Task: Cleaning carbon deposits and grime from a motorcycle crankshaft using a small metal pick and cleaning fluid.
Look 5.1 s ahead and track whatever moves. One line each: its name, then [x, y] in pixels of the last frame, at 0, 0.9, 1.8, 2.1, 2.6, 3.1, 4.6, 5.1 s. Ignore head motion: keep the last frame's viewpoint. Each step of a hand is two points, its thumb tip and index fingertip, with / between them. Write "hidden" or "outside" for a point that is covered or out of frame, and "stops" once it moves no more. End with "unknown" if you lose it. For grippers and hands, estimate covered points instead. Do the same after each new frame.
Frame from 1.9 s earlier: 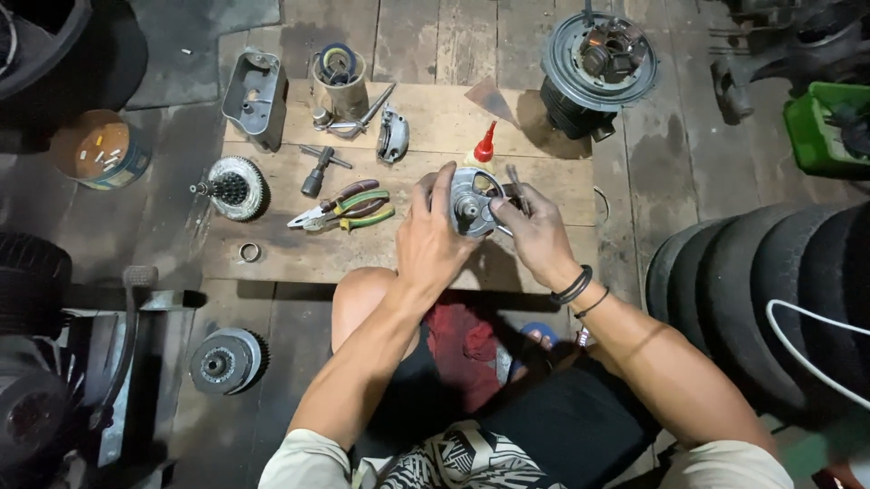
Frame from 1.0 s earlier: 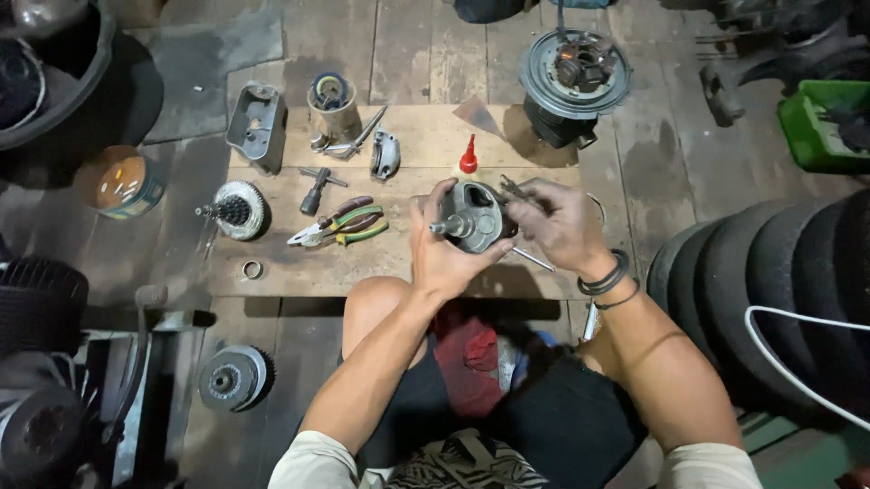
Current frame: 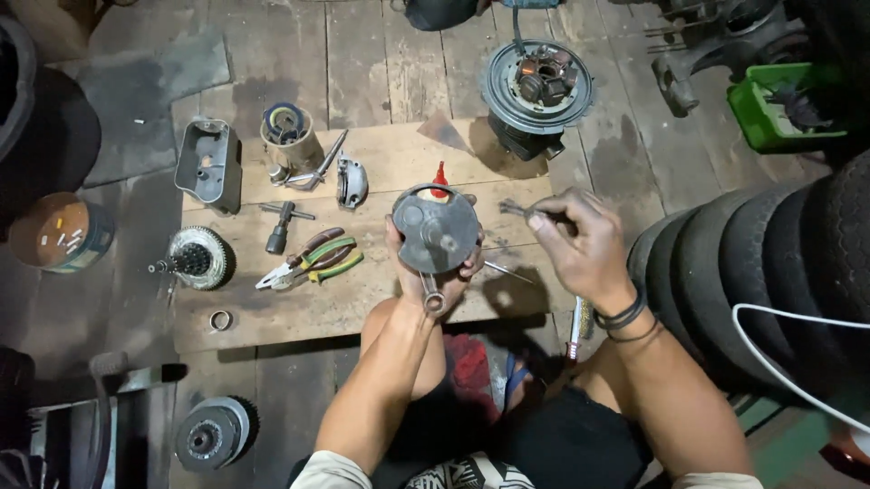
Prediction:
steel crankshaft with connecting rod: [435, 232] [475, 277] [471, 271] [474, 270] [471, 268] [466, 264] stops
small thin metal-handled brush: [540, 215] [559, 229] [537, 256] [563, 240] [565, 237] [554, 252] [544, 247] [538, 245]
left hand: [383, 214]/[458, 201] [460, 324]/[487, 230] [482, 314]/[470, 223] [482, 309]/[468, 220] [484, 309]/[466, 221] [481, 303]/[462, 217] [460, 285]/[457, 212] [461, 297]/[456, 213]
right hand: [535, 219]/[534, 213] [560, 232]/[562, 228] [525, 255]/[541, 253] [544, 229]/[564, 239] [541, 231]/[568, 243] [535, 248]/[559, 258] [524, 239]/[545, 251] [514, 241]/[544, 249]

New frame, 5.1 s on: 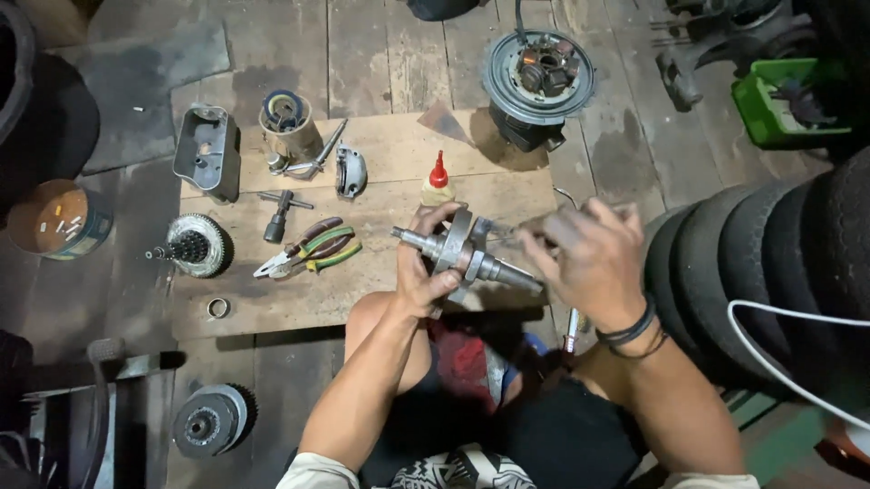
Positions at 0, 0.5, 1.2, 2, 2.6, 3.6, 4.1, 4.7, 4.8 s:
steel crankshaft with connecting rod: [461, 253] [464, 251] [444, 250] [443, 252] [417, 238] [451, 256] stops
small thin metal-handled brush: [540, 235] [560, 222] [564, 195] [540, 204] [563, 205] [519, 252] [519, 247] [522, 256] [520, 256]
left hand: [462, 287]/[458, 203] [463, 286]/[459, 205] [423, 249]/[466, 208] [394, 228]/[444, 221] [365, 219]/[417, 204] [424, 267]/[464, 207] [427, 258]/[461, 213] [425, 244]/[466, 224] [425, 247]/[462, 235]
right hand: [516, 231]/[546, 239] [542, 212]/[562, 223] [566, 197]/[571, 196] [554, 211]/[544, 196] [543, 224]/[557, 177] [514, 251]/[510, 249] [518, 248]/[513, 250] [508, 254]/[502, 250] [507, 253]/[499, 253]

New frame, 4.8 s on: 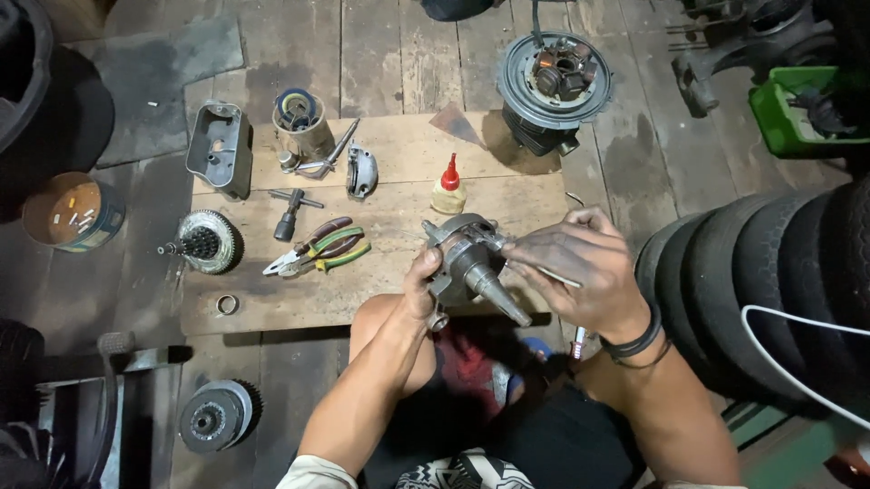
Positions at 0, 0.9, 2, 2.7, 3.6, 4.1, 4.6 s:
small thin metal-handled brush: [530, 262] [520, 254] [525, 253] [530, 254] [554, 246] [534, 257] [515, 261]
left hand: [433, 250]/[470, 238] [438, 252]/[472, 231] [445, 269]/[474, 215] [446, 270]/[477, 215] unknown
right hand: [516, 259]/[509, 259] [514, 245]/[512, 248] [521, 250]/[519, 250] [521, 249]/[518, 252] [549, 243]/[543, 228] [526, 251]/[525, 242] [506, 252]/[502, 252]

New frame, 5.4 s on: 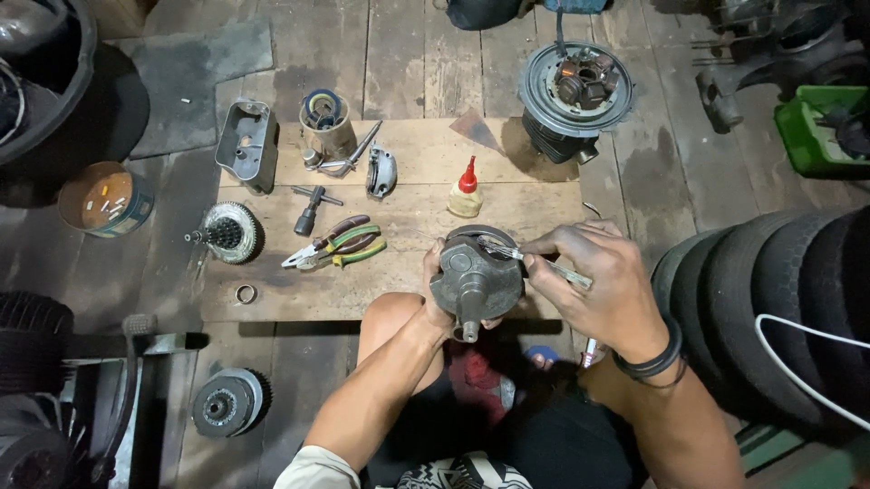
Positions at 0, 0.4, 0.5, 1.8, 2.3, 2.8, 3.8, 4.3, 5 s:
steel crankshaft with connecting rod: hidden hidden hidden hidden hidden [470, 270] [475, 267] [428, 224] [438, 244]
small thin metal-handled brush: [537, 262] [542, 264] [534, 261] [536, 252] [532, 261] [533, 263] [575, 210] [579, 175] [573, 205]
right hand: [530, 256]/[532, 258] [541, 257]/[537, 255] [534, 253]/[528, 252] [515, 243]/[515, 244] [506, 249]/[504, 248] [505, 252]/[504, 251] [548, 217]/[545, 213] [567, 173]/[560, 169] [531, 206]/[534, 195]

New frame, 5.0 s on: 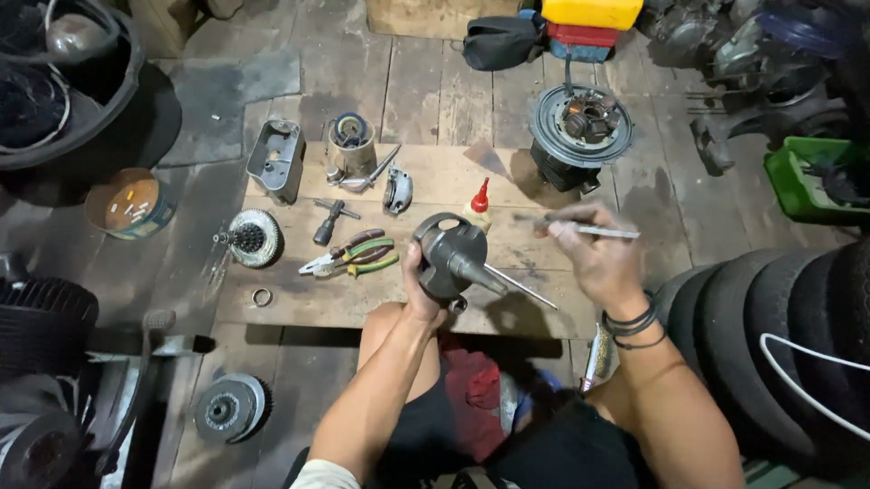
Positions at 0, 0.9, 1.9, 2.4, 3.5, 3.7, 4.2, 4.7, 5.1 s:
steel crankshaft with connecting rod: [451, 258] [482, 280] [485, 279] [480, 271] [486, 284] [481, 279] [481, 281] [493, 294] [482, 286]
small thin metal-handled brush: [578, 227] [530, 271] [533, 262] [526, 255] [579, 233] [563, 261] [536, 272] [549, 270] [549, 265]
left hand: [406, 228]/[442, 237] [466, 285]/[490, 236] [477, 282]/[490, 249] [470, 270]/[485, 245] [470, 288]/[494, 250] [445, 253]/[491, 262] [451, 249]/[493, 275] [480, 297]/[498, 250] [454, 266]/[481, 291]
right hand: [539, 227]/[542, 217] [512, 263]/[519, 263] [517, 264]/[524, 260] [512, 265]/[523, 259] [546, 234]/[563, 232] [531, 261]/[536, 258] [505, 268]/[527, 266] [521, 273]/[539, 270] [530, 267]/[549, 272]

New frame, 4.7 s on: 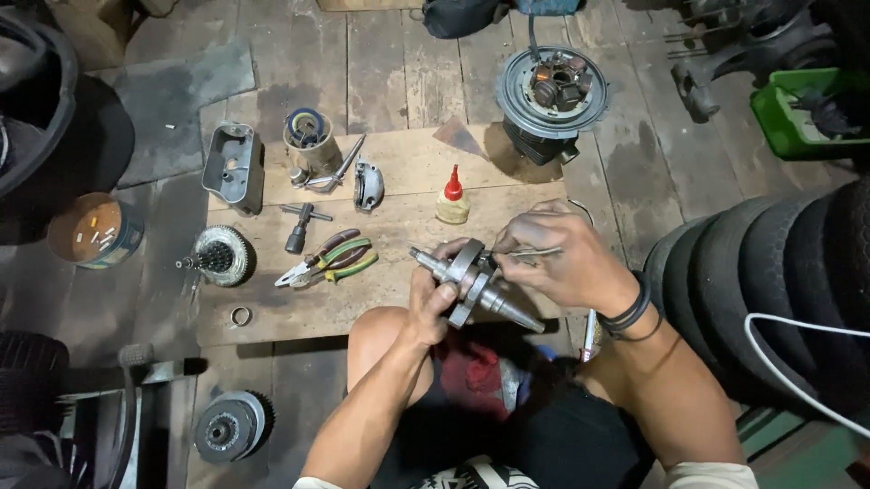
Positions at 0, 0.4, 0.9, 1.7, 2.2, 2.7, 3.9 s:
steel crankshaft with connecting rod: [469, 283] [460, 273] [463, 275] [458, 273] [455, 271] [411, 238] [430, 234]
small thin metal-handled brush: [523, 253] [521, 249] [514, 266] [523, 260] [506, 251] [530, 200] [566, 175]
left hand: [454, 289]/[471, 235] [428, 257]/[460, 278] [441, 277]/[469, 250] [424, 262]/[453, 281] [425, 261]/[450, 279] [354, 210]/[410, 221] [381, 225]/[437, 192]
right hand: [494, 259]/[513, 253] [501, 253]/[523, 255] [492, 249]/[512, 256] [495, 248]/[511, 254] [487, 237]/[495, 243] [502, 192]/[508, 194] [539, 172]/[545, 163]

